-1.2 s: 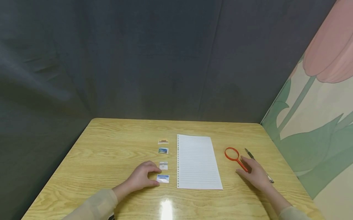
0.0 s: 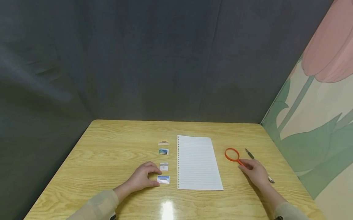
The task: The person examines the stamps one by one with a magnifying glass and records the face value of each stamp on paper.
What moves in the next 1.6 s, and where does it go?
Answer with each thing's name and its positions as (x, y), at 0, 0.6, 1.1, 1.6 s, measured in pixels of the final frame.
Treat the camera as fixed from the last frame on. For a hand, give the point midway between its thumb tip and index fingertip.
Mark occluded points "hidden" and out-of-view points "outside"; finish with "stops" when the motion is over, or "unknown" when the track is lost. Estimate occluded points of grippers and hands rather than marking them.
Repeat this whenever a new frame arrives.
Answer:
orange magnifying glass: (237, 159) (235, 161) (232, 156) (209, 160)
right hand: (244, 164) (244, 164) (240, 159) (218, 162)

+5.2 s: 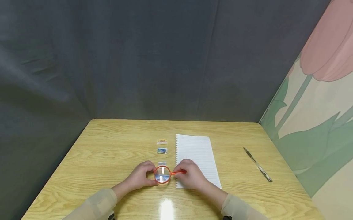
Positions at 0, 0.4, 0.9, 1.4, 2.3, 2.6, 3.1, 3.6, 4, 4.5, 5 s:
orange magnifying glass: (169, 174) (192, 167) (227, 158) (238, 158) (236, 159) stops
right hand: (179, 175) (200, 169) (235, 161) (247, 161) (245, 162) (247, 159) (254, 156) stops

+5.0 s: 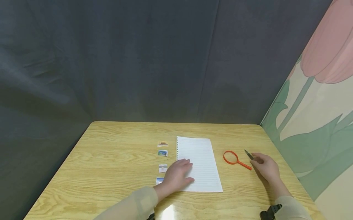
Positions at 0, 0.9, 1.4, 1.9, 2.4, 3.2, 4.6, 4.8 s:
black and clear pen: (259, 166) (258, 162) (243, 160) (228, 155) (226, 146) (206, 140) (198, 143) (198, 143)
left hand: (197, 172) (195, 175) (195, 174) (195, 174) (195, 175) (192, 180) unknown
right hand: (256, 158) (257, 154) (242, 150) (228, 147) (216, 142) (199, 141) (192, 146) (192, 146)

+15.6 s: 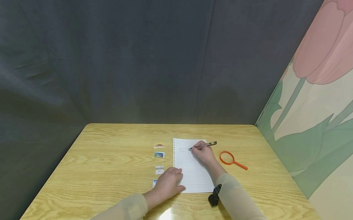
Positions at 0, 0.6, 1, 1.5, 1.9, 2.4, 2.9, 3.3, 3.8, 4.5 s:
black and clear pen: (203, 145) (203, 146) (207, 145) (209, 146) (212, 152) (221, 157) (241, 158) (254, 162) (260, 168) (261, 168)
left hand: (188, 184) (187, 184) (188, 184) (187, 184) (187, 184) (181, 174) (168, 167) (165, 169) stops
right hand: (197, 149) (197, 149) (199, 146) (201, 146) (207, 146) (217, 146) (236, 147) (249, 150) (256, 156) (256, 158)

